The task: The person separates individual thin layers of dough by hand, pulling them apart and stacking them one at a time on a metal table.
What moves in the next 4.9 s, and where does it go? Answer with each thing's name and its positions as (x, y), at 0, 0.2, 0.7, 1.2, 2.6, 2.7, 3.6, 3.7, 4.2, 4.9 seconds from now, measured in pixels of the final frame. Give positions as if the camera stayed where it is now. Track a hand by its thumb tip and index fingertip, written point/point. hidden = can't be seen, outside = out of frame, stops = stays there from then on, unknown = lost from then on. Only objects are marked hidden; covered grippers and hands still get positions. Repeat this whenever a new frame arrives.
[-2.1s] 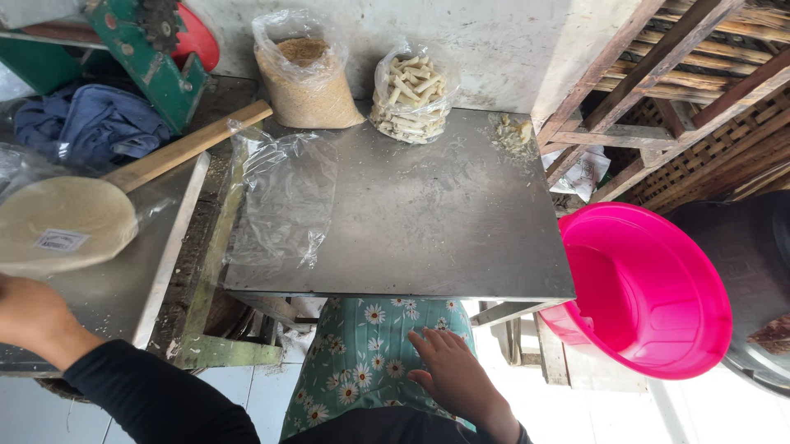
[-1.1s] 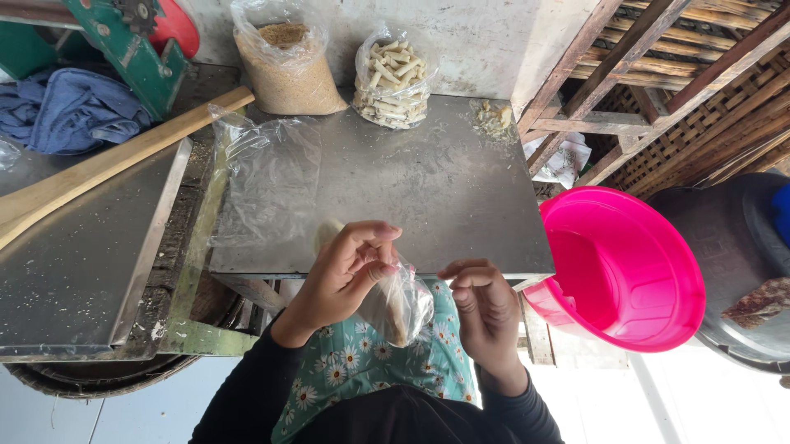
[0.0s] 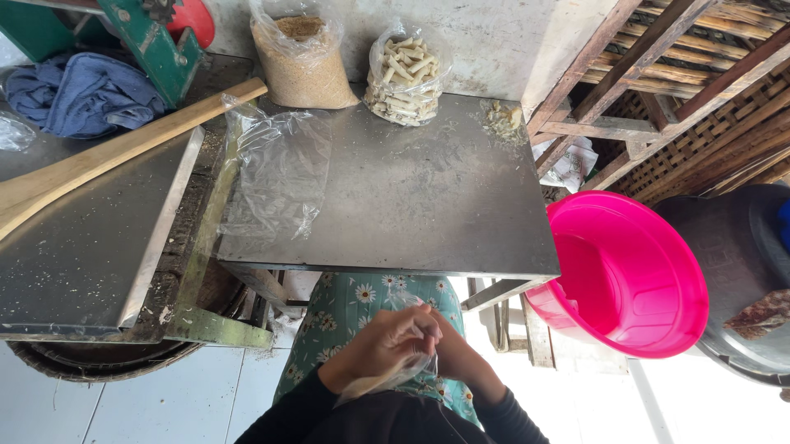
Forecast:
clear plastic bag with white label: (395, 358) (394, 360) (377, 322) (393, 293) (419, 343) (426, 338) (433, 301) (435, 289) (268, 108) (271, 192)
thick stack of round dough sheets: (385, 374) (387, 375) (374, 325) (396, 300) (412, 355) (431, 341) (455, 297) (476, 285) (565, 279) (459, 257)
left hand: (433, 343)/(436, 329) (425, 348)/(430, 327) (324, 311)/(324, 292) (300, 236)/(310, 220) (431, 323)/(442, 282) (412, 297)/(416, 257) (366, 281)/(360, 248) (351, 266)/(349, 245) (157, 110)/(137, 92) (295, 181)/(269, 149)
right hand: (421, 355)/(406, 332) (414, 353)/(399, 330) (422, 324)/(412, 317) (462, 316)/(452, 306) (482, 356)/(512, 280) (488, 349)/(509, 284) (536, 293)/(528, 287) (563, 291)/(554, 300) (622, 304)/(625, 290) (525, 256)/(516, 245)

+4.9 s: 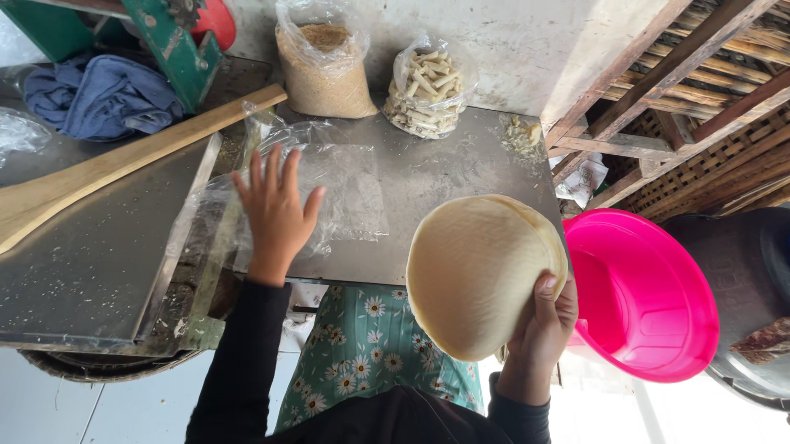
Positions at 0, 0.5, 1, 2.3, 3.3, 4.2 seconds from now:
clear plastic bag with white label: (296, 203) (272, 194) stops
thick stack of round dough sheets: (484, 275) (499, 274) (479, 259) (433, 224) (399, 216) (301, 213)
thin bunch of round dough sheets: hidden hidden hidden hidden (367, 212) (265, 214)
left hand: (314, 189)/(289, 156) (289, 182)/(242, 152) (150, 230)/(108, 218) (391, 238)/(431, 225) (319, 211)/(370, 194) (188, 239)/(227, 190)
right hand: (554, 278)/(544, 266) (555, 277)/(549, 264) (532, 261)/(525, 249) (451, 265)/(447, 250) (411, 196)/(380, 185) (350, 166)/(353, 151)

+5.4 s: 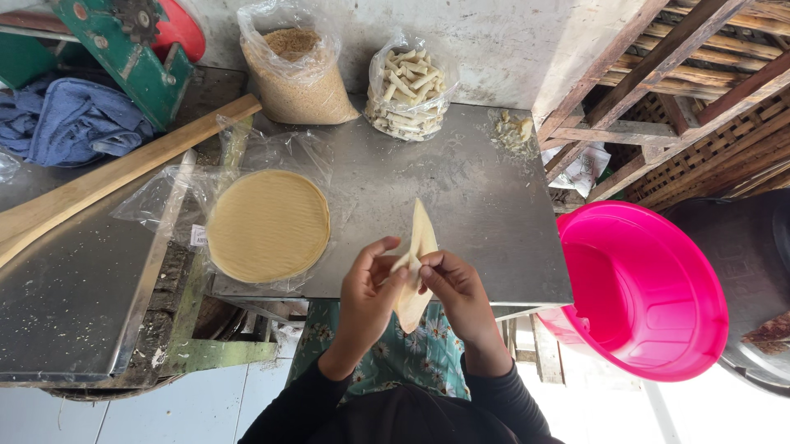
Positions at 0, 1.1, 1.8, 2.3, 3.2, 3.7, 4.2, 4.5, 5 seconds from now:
thin bunch of round dough sheets: (413, 265) (308, 288) (279, 305) (367, 260) (389, 277) (385, 265) (367, 283) (364, 291) (375, 282)
single thin round dough sheet: (423, 253) (440, 192) (426, 216) stops
left hand: (405, 272)/(398, 241) (233, 294)/(220, 274) (238, 304)/(218, 278) (360, 246)/(339, 217) (419, 273)/(401, 239) (399, 281)/(392, 247) (390, 278)/(375, 254) (400, 279)/(388, 255) (397, 280)/(398, 258)
right hand: (428, 270)/(418, 269) (479, 142)/(476, 153) (394, 253)/(401, 248) (398, 288)/(401, 262) (427, 273)/(423, 271) (439, 257)/(426, 255) (401, 268)/(397, 271) (416, 268)/(415, 266) (411, 279)/(407, 276)

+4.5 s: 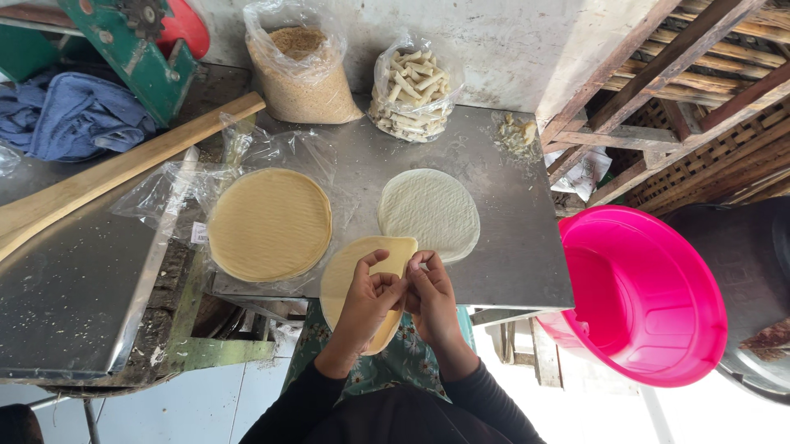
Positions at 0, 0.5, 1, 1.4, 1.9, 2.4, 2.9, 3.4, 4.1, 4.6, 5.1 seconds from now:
thin bunch of round dough sheets: (364, 290) (376, 281) (383, 283) (365, 272) (237, 295) (270, 289) (303, 285) (321, 281) (373, 260) (375, 262) (395, 277)
single thin round dough sheet: hidden (403, 275) (391, 275) (449, 247) (464, 145) (427, 215) (426, 216) stops
left hand: (401, 279)/(389, 254) (398, 279)/(400, 257) (383, 281)/(391, 264) (300, 272)/(329, 252) (182, 310)/(204, 272) (220, 301)/(241, 268) (255, 293)/(281, 264) (280, 286)/(307, 260) (334, 250)/(385, 236) (351, 259)/(372, 232) (380, 269)/(388, 238)
right hand: (417, 267)/(416, 266) (412, 279)/(408, 275) (387, 278)/(384, 278) (493, 211)/(481, 222) (450, 169)/(447, 167) (403, 235)/(401, 230) (398, 238)/(399, 234) (393, 241)/(396, 231) (382, 300)/(382, 292) (391, 289)/(387, 291) (423, 264)/(407, 259)

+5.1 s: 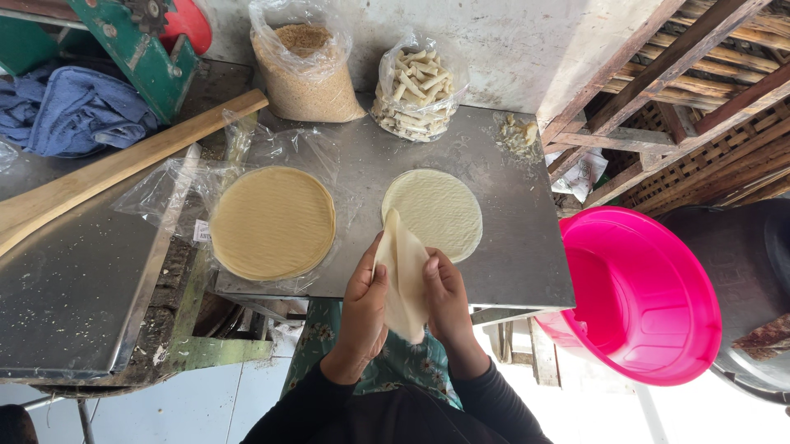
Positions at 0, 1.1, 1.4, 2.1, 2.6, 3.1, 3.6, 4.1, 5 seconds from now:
thin bunch of round dough sheets: (397, 275) (337, 275) (296, 277) (257, 287) (304, 280) (393, 249) (392, 246) (403, 274) (406, 281)
single thin round dough sheet: (412, 274) (463, 232) (451, 183) (432, 215) stops
left hand: (383, 267)/(390, 236) (263, 283)/(274, 255) (217, 292)/(230, 263) (213, 293)/(221, 263) (270, 280)/(277, 249) (334, 262)/(381, 223) (324, 258)/(387, 223) (408, 277)/(394, 249) (394, 280)/(395, 255)
right hand: (425, 262)/(409, 257) (526, 184)/(511, 191) (514, 123)/(502, 126) (405, 237)/(402, 229) (398, 247)/(397, 236) (381, 291)/(389, 269) (396, 297)/(395, 276) (404, 286)/(403, 278) (445, 276)/(434, 270)

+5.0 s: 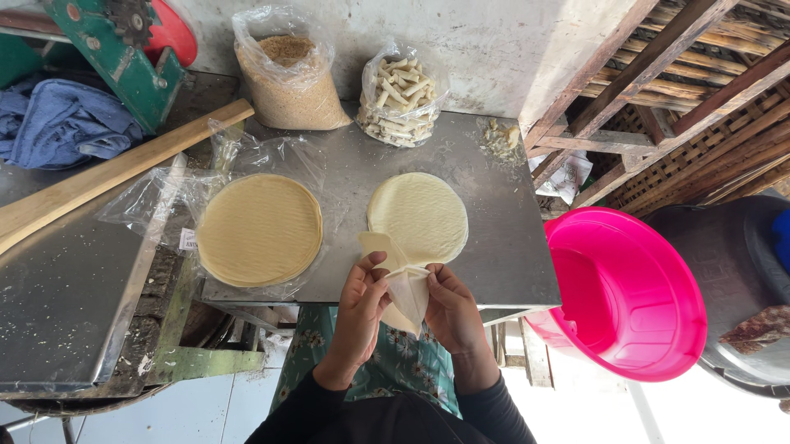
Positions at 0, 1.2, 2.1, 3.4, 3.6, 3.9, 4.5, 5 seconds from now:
thin bunch of round dough sheets: (395, 281) (387, 284) (387, 292) (263, 297) (260, 304) (272, 296) (360, 263) (431, 207)
single thin round dough sheet: (411, 290) (405, 274) (428, 274) (450, 182) (419, 219) (419, 217) (425, 222) (425, 222)
left hand: (383, 281)/(383, 256) (362, 264)/(350, 244) (380, 271)/(350, 236) (223, 286)/(198, 264) (231, 285)/(205, 262) (248, 278)/(224, 255) (377, 263)/(378, 234) (408, 175)/(408, 152)
right hand: (433, 275)/(422, 269) (429, 250)/(416, 256) (425, 274)/(449, 236) (431, 197)/(429, 192) (391, 233)/(397, 232) (391, 244)/(399, 240) (406, 267)/(396, 229) (469, 215)/(469, 208)

